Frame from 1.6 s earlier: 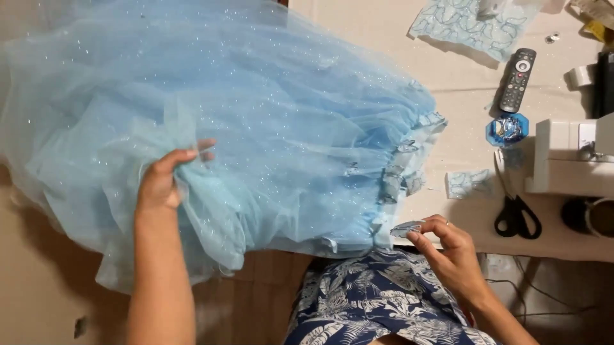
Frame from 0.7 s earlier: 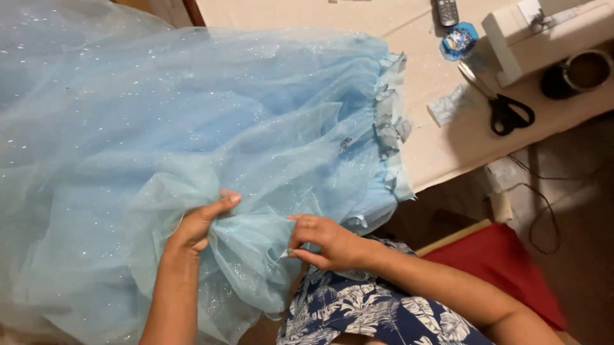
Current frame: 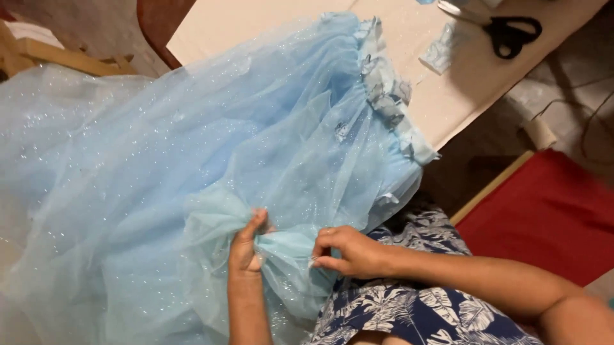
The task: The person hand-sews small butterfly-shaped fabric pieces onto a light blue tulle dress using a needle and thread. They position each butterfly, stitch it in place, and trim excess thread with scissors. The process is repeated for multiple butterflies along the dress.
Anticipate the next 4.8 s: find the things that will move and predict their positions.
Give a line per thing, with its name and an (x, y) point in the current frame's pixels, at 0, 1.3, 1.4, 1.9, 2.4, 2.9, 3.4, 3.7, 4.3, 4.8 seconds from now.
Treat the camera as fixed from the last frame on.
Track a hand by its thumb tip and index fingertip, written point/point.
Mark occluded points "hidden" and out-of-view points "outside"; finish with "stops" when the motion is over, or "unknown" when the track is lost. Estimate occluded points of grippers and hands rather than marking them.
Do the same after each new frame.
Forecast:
light blue tulle dress: (206, 187) (211, 177) (211, 177) (212, 175) stops
fabric butterfly: (312, 263) (276, 199) stops
left hand: (266, 214)/(261, 210) (261, 202)/(270, 207) (260, 205)/(268, 208) (264, 204)/(270, 205) (278, 199)/(272, 198) (277, 197)/(272, 201) (274, 197)/(270, 204) (273, 195)/(270, 201) (278, 197)/(275, 196) (278, 193)/(272, 193)
right hand: (314, 265)/(320, 265) (284, 204)/(287, 203) (284, 203)/(287, 203) (282, 202)/(288, 203) (280, 203)/(286, 203) (310, 206)/(306, 205) (328, 204)/(319, 199) (313, 217)/(309, 217) (294, 194)/(290, 186) (307, 184)/(311, 184)

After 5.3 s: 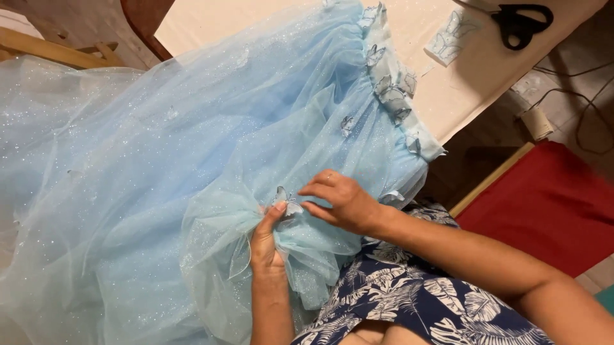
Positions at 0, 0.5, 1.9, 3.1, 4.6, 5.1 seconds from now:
light blue tulle dress: (211, 172) (217, 171) (242, 161) (209, 177) (211, 181) (211, 176)
fabric butterfly: (287, 202) (290, 204) (261, 228) (274, 188) (274, 196) (273, 197)
black-handled scissors: (505, 16) (505, 16) (495, 18) (312, 258) (345, 236) (338, 244)
left hand: (285, 201)/(282, 200) (286, 206)/(288, 202) (256, 211)/(285, 234) (275, 194)/(275, 191) (275, 200)/(278, 197) (278, 201)/(281, 197)
right hand: (302, 201)/(300, 193) (304, 205)/(305, 205) (521, 43)/(517, 19) (350, 271)/(346, 282) (362, 255)/(362, 270) (361, 268)/(369, 278)

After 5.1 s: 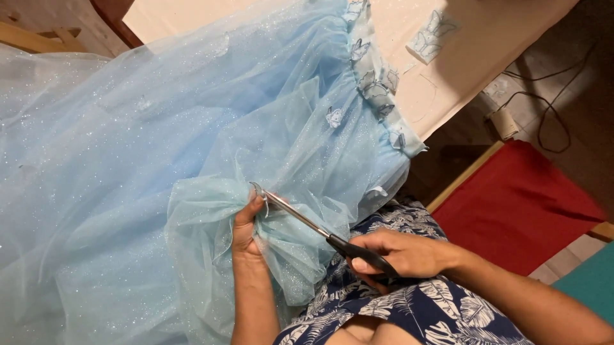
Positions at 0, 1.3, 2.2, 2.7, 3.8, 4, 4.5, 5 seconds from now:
light blue tulle dress: (192, 172) (196, 166) (202, 156) (190, 162) (185, 169) (183, 181) (188, 194) (187, 196)
black-handled scissors: (336, 242) (356, 200) (483, 35) stops
sewing needle with thread: hidden hidden hidden hidden (273, 185) (274, 178) (261, 185) (261, 184)
left hand: (264, 199)/(267, 195) (259, 204)/(255, 204) (259, 188)/(254, 185) (258, 195)/(239, 196) (257, 190)/(250, 189) (259, 193)/(253, 192) stops
right hand: (355, 266)/(362, 275) (362, 233)/(362, 238) (444, 69)/(447, 71) (431, 82)/(439, 78) (281, 174)/(280, 179) (284, 168)/(280, 174) (271, 175)/(265, 181) (272, 173)/(267, 178)

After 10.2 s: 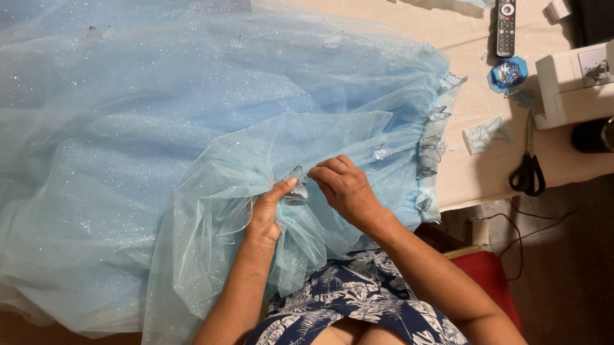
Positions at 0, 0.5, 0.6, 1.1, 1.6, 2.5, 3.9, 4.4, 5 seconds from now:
sewing needle with thread: (305, 178) (308, 174) (309, 174) (312, 170) (387, 164) (307, 181) stops
right hand: (317, 174)/(310, 175) (307, 183)/(299, 174) (304, 183)/(295, 183) (330, 168)/(326, 164) (405, 161)/(404, 153) (325, 177)/(316, 180) (320, 174)/(309, 175) (322, 175)/(312, 176) (315, 185)/(315, 175)

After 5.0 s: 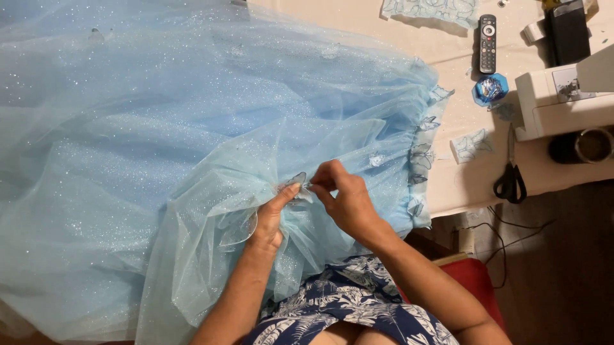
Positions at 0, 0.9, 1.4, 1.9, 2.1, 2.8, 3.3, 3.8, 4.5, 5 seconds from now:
sewing needle with thread: (309, 187) (336, 174) (351, 175) (310, 192) (305, 190) (303, 191) (318, 189) (354, 201) (351, 203) (325, 228)
left hand: (300, 187)/(297, 181) (291, 190)/(284, 184) (287, 183)/(281, 177) (295, 187)/(287, 181) (297, 187)/(284, 180) (297, 186)/(283, 176) (294, 183)/(282, 173) (293, 184)/(282, 175) (293, 192)/(284, 187) (297, 182)/(289, 179)
right hand: (313, 188)/(314, 178) (343, 176)/(339, 170) (358, 179)/(354, 173) (319, 195)/(313, 192) (315, 194)/(310, 191) (307, 196)/(305, 192) (324, 193)/(321, 189) (357, 207)/(354, 202) (359, 207)/(354, 207) (335, 234)/(328, 230)

